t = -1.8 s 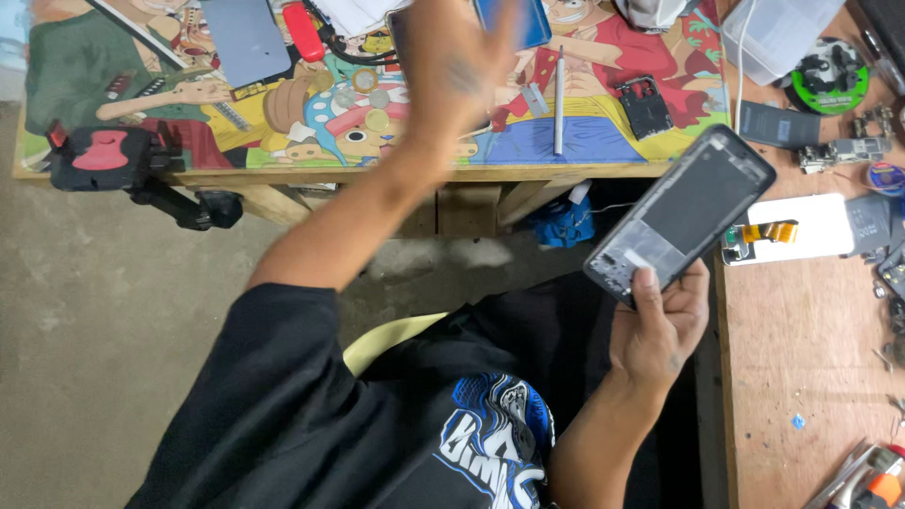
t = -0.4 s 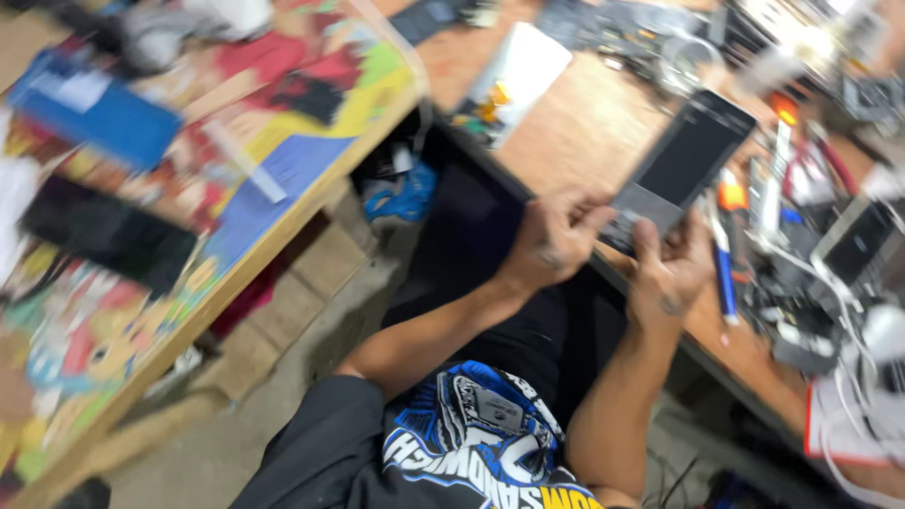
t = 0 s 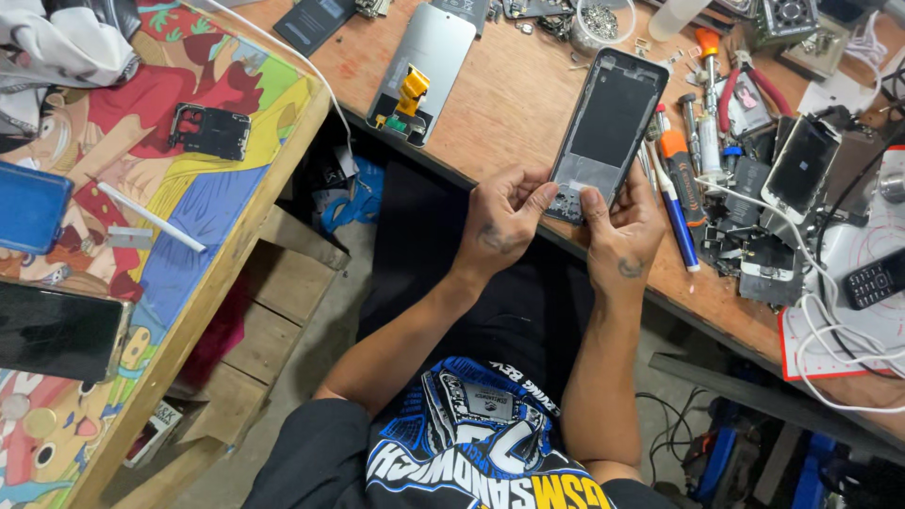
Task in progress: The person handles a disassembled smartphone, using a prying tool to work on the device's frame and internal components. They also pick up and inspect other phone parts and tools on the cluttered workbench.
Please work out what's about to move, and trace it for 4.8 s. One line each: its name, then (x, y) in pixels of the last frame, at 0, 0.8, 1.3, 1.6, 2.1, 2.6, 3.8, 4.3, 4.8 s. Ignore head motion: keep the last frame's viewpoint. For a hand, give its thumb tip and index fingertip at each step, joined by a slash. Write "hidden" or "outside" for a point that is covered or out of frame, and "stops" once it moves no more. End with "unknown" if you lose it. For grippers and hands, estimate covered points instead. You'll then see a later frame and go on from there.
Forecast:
black smartphone frame: (605, 137) (610, 129) (640, 135) (602, 116) (601, 112) (599, 107) (557, 65) (552, 56) (544, 52)
left hand: (555, 184)/(559, 175) (569, 198)/(561, 186) (598, 229)/(593, 200) (541, 173)/(544, 152) (539, 166)/(546, 146) (539, 161)/(542, 146) (516, 115)/(525, 103) (513, 110)/(523, 99) (508, 110)/(516, 96)
right hand: (584, 184)/(618, 142) (583, 179)/(623, 134) (605, 181)/(627, 132) (585, 174)/(621, 124) (608, 174)/(593, 178) (607, 170)/(599, 180) (608, 187)/(614, 182) (541, 222)/(613, 163) (568, 211)/(566, 187)

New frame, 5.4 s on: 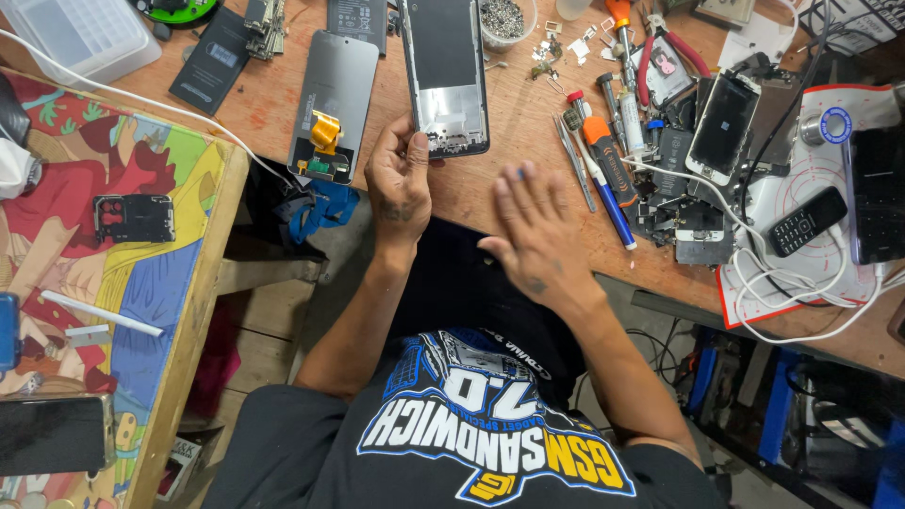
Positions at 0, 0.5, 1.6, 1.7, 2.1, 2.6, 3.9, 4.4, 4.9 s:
small blue prying pick: (526, 173) hidden (515, 177) (516, 177) (516, 175) (514, 179) (515, 176) (537, 190) (561, 204)
right hand: (481, 240)/(504, 179) (498, 225)/(520, 174) (514, 184)/(520, 181) (514, 183)/(519, 180) (513, 181)/(521, 177) (511, 182)/(521, 180) (512, 184)/(519, 177) (518, 181)/(524, 185) (569, 200)/(570, 199)

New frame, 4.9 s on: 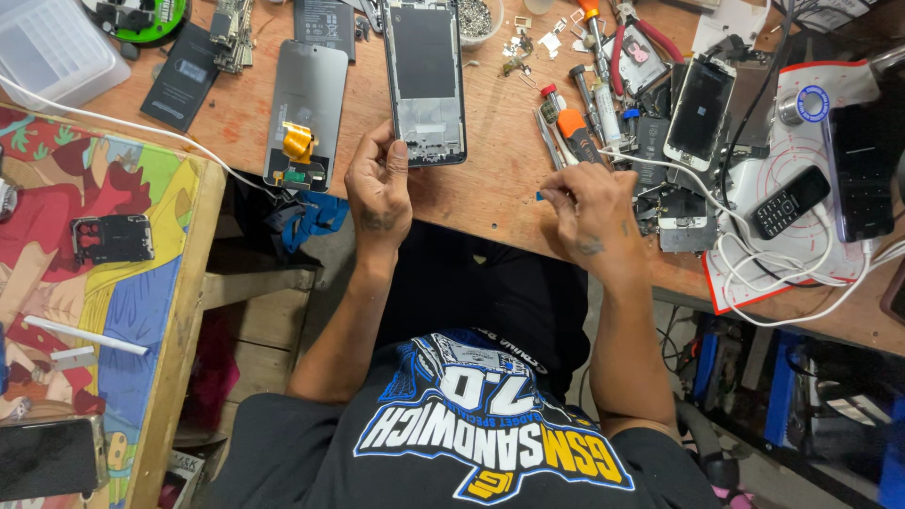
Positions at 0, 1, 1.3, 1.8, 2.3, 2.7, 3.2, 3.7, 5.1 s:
black smartphone frame: (426, 82) (427, 81) (424, 79) (454, 117) (481, 146) (492, 131) (437, 146) (419, 133) (411, 131)
small blue prying pick: (539, 197) (559, 188) stops
left hand: (403, 142)/(407, 123) (403, 140)/(408, 122) (403, 140)/(408, 122) (425, 175)/(435, 158) (450, 207)/(452, 181) (464, 216)/(457, 175) (348, 185)/(322, 158) (343, 196)/(280, 145) (240, 163)/(264, 190)
right hand: (547, 191)/(548, 190) (554, 178)/(556, 170) (594, 171)/(599, 152) (558, 182)/(567, 162) (498, 187)/(496, 159) (502, 186)/(504, 142) (463, 212)/(478, 137) (437, 199)/(449, 136) (433, 205)/(441, 169)

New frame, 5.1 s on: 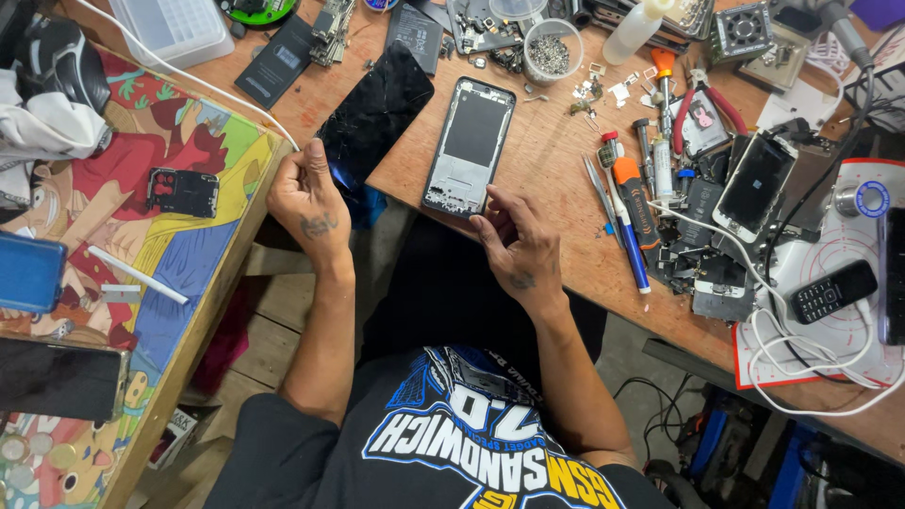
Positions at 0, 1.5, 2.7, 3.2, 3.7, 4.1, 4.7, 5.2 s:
phone screen with orange flex cable: (371, 116) (386, 228) outside outside outside outside stops
left hand: (315, 139)/(326, 169) (337, 278)/(336, 277) outside outside outside outside (383, 324)/(384, 299) (543, 205)/(538, 196)
right hand: (476, 219)/(492, 187) (440, 258)/(437, 217) outside outside outside (118, 502)/(97, 478) (424, 285)/(415, 272) (539, 201)/(549, 171)

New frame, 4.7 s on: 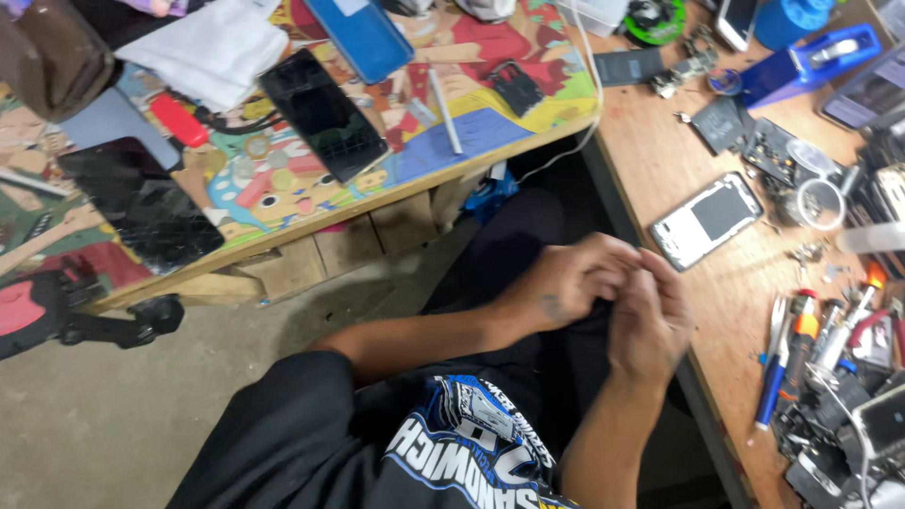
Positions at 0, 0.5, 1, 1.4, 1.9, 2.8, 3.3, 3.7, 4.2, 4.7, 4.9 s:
black smartphone frame: (706, 221) (706, 221) (706, 221) (706, 221) (706, 221) (706, 221) (706, 221) (734, 211) (737, 192) (747, 186) (747, 186)
left hand: (612, 275)/(634, 257) (792, 293)/(785, 285) (778, 299)/(772, 291) (766, 306)/(770, 296) (761, 306)/(768, 300) (755, 308)/(778, 297) (753, 240)/(775, 195) (729, 254)/(775, 179) (725, 225)/(768, 169) (799, 272)/(807, 270) (788, 268)/(794, 265)
right hand: (650, 275)/(649, 260) (772, 290)/(795, 275) (730, 298)/(768, 280) (741, 313)/(757, 297) (737, 311)/(756, 297) (741, 305)/(764, 291) (759, 296)/(791, 284) (749, 300)/(770, 290) stops

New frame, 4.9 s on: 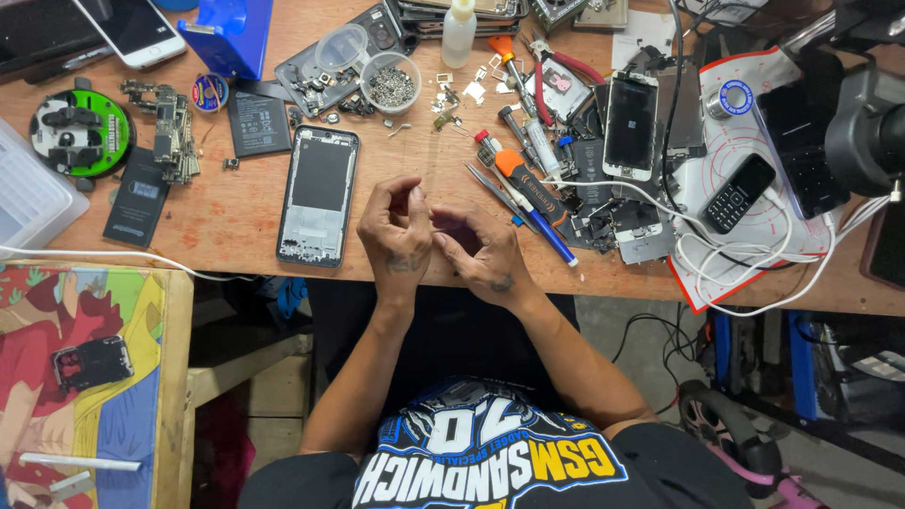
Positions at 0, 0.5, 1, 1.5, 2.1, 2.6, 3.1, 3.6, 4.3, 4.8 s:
small blue prying pick: (516, 221) (516, 221) (516, 221) hidden hidden hidden (458, 230) (463, 216) (470, 197) (507, 217)
orange and black utility knife: (530, 187) (517, 171) (520, 166) (497, 172) (428, 187) (421, 186) (445, 182) (426, 179) (438, 186) (432, 184)
metal tweezers: (496, 195) (496, 195) (496, 195) (496, 195) (482, 177) (478, 168) (462, 194) (487, 180) (500, 169) (512, 188)
left hand: (417, 190)/(418, 180) (401, 190)/(420, 168) (422, 198)/(430, 178) (464, 193)/(458, 177) (425, 186)/(430, 179) (420, 184)/(420, 175) (432, 189)/(434, 158) (446, 190)/(439, 192) (462, 198)/(457, 206) (445, 190)/(454, 202)
right hand: (434, 238)/(433, 208) (519, 186)/(527, 160) (516, 180)/(533, 165) (497, 176)/(505, 154) (473, 186)/(487, 168) (473, 175)/(482, 171) (443, 185)/(451, 169) (483, 148)/(491, 144) (500, 170)/(493, 173) (509, 212)/(510, 203)

